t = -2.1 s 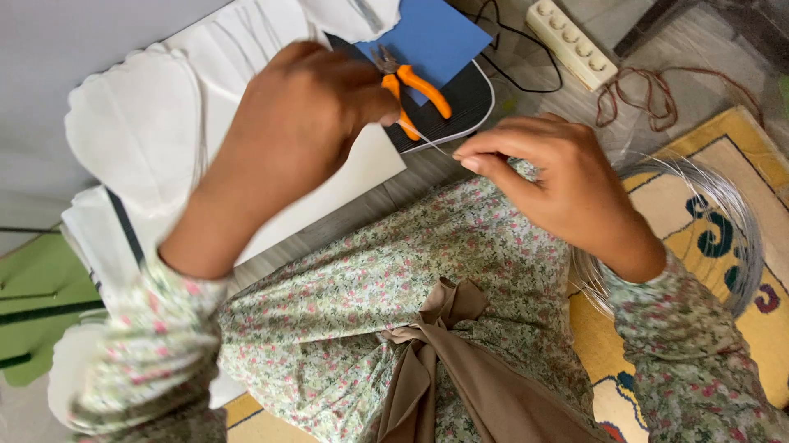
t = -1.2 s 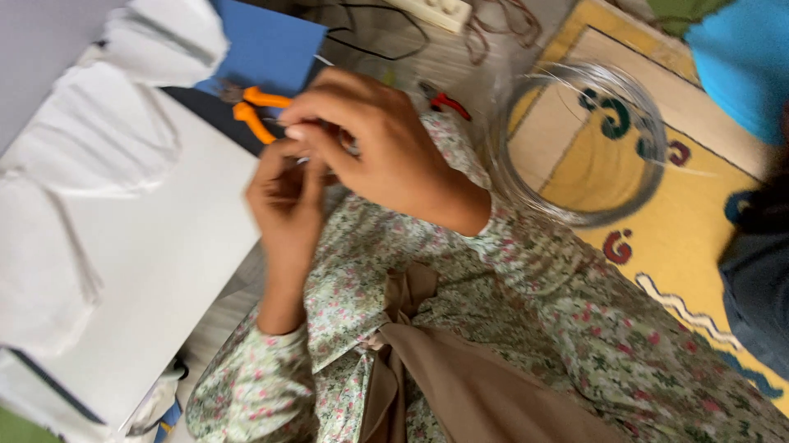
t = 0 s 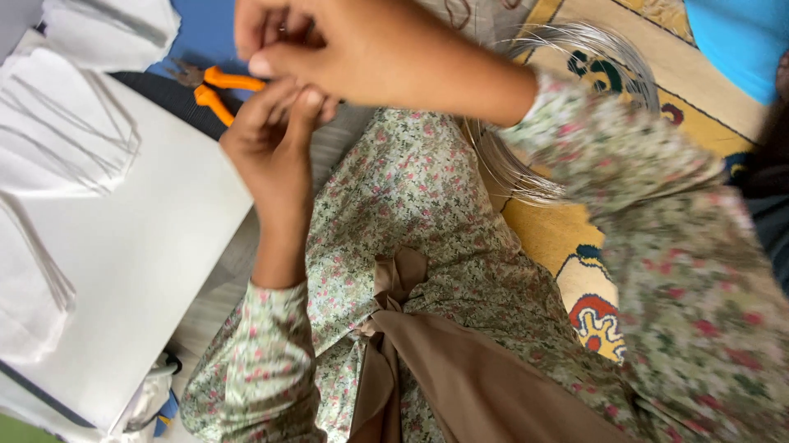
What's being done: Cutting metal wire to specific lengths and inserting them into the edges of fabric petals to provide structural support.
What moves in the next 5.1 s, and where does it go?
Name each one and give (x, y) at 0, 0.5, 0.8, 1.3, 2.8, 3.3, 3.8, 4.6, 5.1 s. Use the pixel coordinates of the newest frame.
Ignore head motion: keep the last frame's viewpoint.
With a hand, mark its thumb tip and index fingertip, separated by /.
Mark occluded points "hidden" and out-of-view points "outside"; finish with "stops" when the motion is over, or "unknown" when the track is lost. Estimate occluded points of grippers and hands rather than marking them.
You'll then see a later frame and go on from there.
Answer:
short piece of silver wire: (261, 96) (276, 83) (268, 86) (263, 58) (367, 205) (326, 21) (385, 56) (476, 110) (547, 229)
long looped strand of silver wire: (561, 111) (561, 111) (561, 111) (561, 111) hidden hidden (519, 85) (533, 81) (542, 67)
left hand: (313, 92)/(301, 79) (301, 89)/(303, 87) (297, 97)/(303, 97) (288, 68)/(293, 72) (360, 207)/(362, 198) (356, 41)/(362, 34) (410, 25)/(380, 51) (491, 154)/(499, 154) (554, 236)/(561, 233)
right hand: (257, 63)/(251, 62) (439, 18)/(458, 41) (443, 123)/(436, 104) (422, 62)/(415, 45) unknown

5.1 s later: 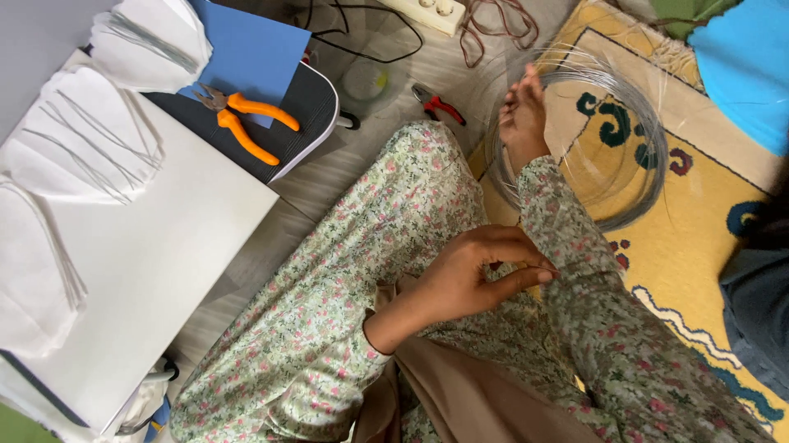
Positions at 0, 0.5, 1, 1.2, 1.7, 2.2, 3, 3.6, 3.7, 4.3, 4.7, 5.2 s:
short piece of silver wire: (542, 265) (455, 134) (383, 26) (415, 43) (481, 27) (445, 81) (476, 22) outside (513, 4) (507, 7) outside outside
long looped strand of silver wire: (555, 105) (557, 66) (565, 57) (571, 64) (604, 78) (585, 55) (605, 22) (614, 34) (610, 39) (581, 35) (593, 17) (602, 1)
left hand: (548, 272)/(555, 270) (414, 149)/(417, 133) (405, 45)/(411, 42) (442, 62)/(439, 62) (490, 34)/(502, 29) (465, 102)/(482, 104) (483, 205)/(489, 205) outside/(493, 4) (532, 2)/(509, 23) (522, 25)/(512, 35) outside/(517, 10) outside
right hand: (521, 76)/(524, 65) (557, 40)/(563, 27) (544, 51)/(540, 40) (541, 74)/(533, 63) (561, 84)/(556, 72) (552, 70)/(568, 49) (562, 37)/(559, 28) (552, 78)/(557, 69) (546, 84)/(555, 74) (540, 82)/(538, 73) (544, 70)/(546, 56) (588, 91)/(574, 68)

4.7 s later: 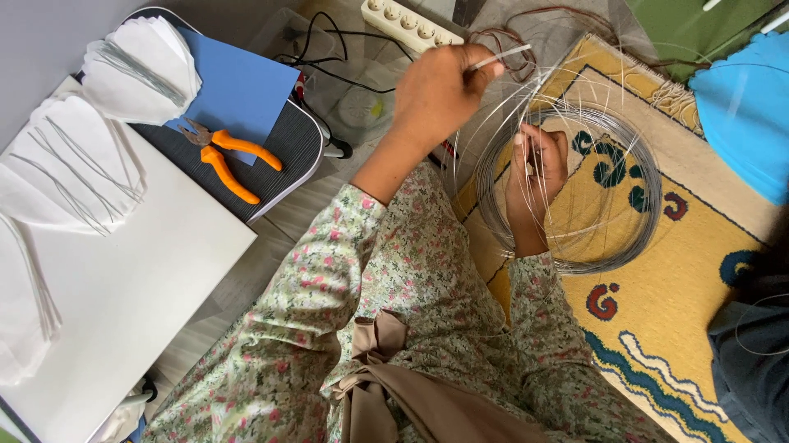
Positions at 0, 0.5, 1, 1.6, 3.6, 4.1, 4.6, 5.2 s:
short piece of silver wire: (493, 58) (459, 50) (469, 65) (457, 85) hidden (453, 46) (462, 140) (472, 243)
long looped strand of silver wire: (542, 135) (535, 138) (527, 133) (526, 120) (513, 158) (497, 148) (489, 168) (499, 179)
left hand: (497, 65)/(493, 78) (454, 52)/(448, 46) (475, 63)/(468, 59) (464, 79)/(457, 79) unknown
right hand: (520, 138)/(522, 124) (561, 167)/(549, 139) (497, 319)/(478, 302) (512, 93)/(518, 80) (524, 192)/(518, 175) (499, 200)/(486, 192) (497, 181)/(489, 171) (499, 189)/(495, 179)

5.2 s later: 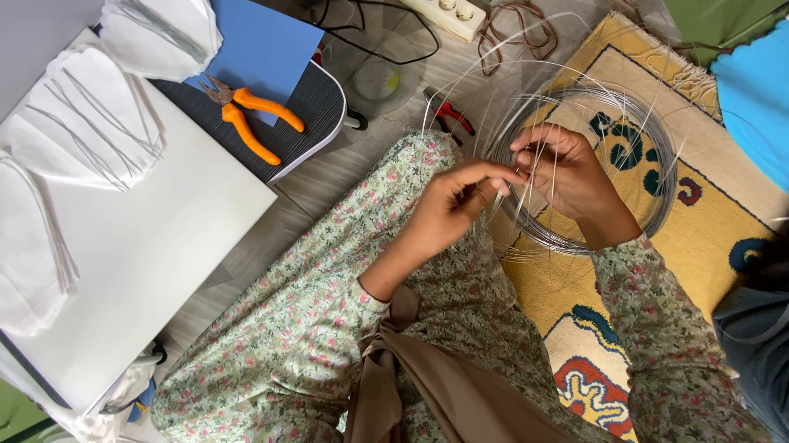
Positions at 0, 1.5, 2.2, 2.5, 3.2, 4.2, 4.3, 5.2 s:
short piece of silver wire: (496, 203) (480, 92) (443, 132) (411, 103) (333, 251) (370, 273) (378, 267) hidden
long looped strand of silver wire: (524, 141) (529, 124) (503, 143) (501, 138) (477, 159) (471, 169) (472, 163) (489, 134)
left hand: (499, 184)/(516, 174) (501, 54)/(509, 58) (468, 62)/(481, 56) (396, 21)/(407, 14) (368, 196)/(385, 207) (389, 240)/(403, 245) (398, 241)/(413, 246) (465, 147)/(477, 155)
right hand: (519, 157)/(516, 147) (540, 133)/(540, 105) (495, 183)/(501, 146) (526, 201)/(527, 178) (536, 207)/(530, 173) (479, 161)/(470, 160) (481, 163)/(474, 159) (495, 106)/(482, 120)

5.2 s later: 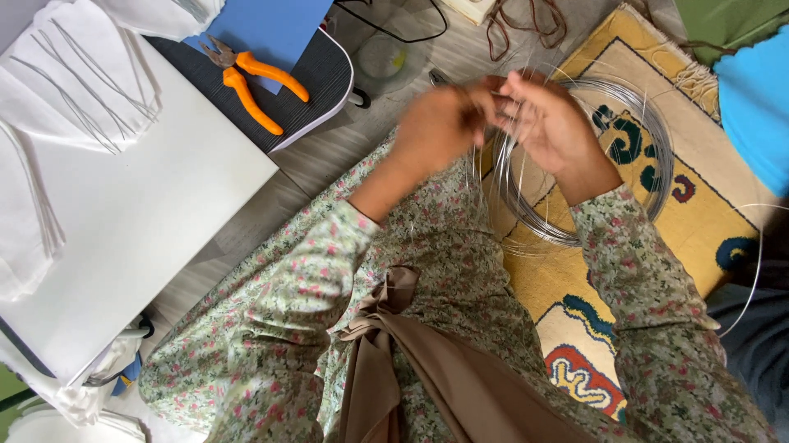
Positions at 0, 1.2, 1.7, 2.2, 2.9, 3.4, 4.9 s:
short piece of silver wire: hidden hidden (459, 71) (72, 40) (104, 244) (10, 201) (65, 250)
long looped strand of silver wire: (508, 111) (479, 108) (426, 41) outside (27, 183) (35, 211) (68, 284)
left hand: (480, 126)/(492, 133) outside (439, 111)/(454, 105) (48, 46)/(100, 3) outside outside outside/(8, 245)
right hand: (515, 83)/(499, 98) (522, 22)/(475, 43) unknown

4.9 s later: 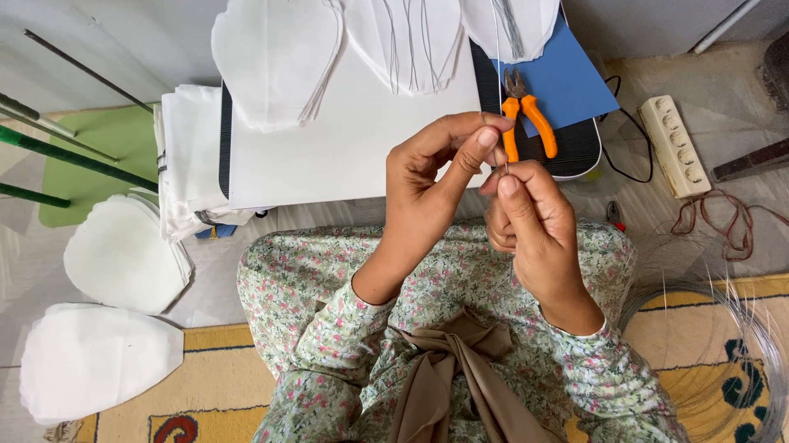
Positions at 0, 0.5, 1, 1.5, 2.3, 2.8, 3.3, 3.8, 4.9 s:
short piece of silver wire: (504, 148) (493, 155) (488, 160) (478, 160) (444, 149) (444, 154) (445, 155) (449, 167) (456, 175)
long looped strand of silver wire: (507, 170) (496, 175) (489, 180) (484, 181) (459, 178) (460, 183) (459, 185) (459, 193) (465, 202)
left hand: (491, 136)/(508, 124) (491, 140)/(502, 132) (490, 142)/(500, 135) (482, 137)/(490, 132) (427, 102)/(437, 101) (436, 131)/(443, 119) (440, 143)/(438, 117) (440, 142)/(453, 125) (454, 156)/(461, 140)
right hand: (509, 185)/(489, 196) (503, 190)/(486, 205) (496, 194)/(481, 210) (492, 192)/(473, 204) (471, 207)/(457, 223) (470, 210)/(451, 218) (471, 215)/(449, 212) (475, 231)/(449, 236) (485, 237)/(462, 249)

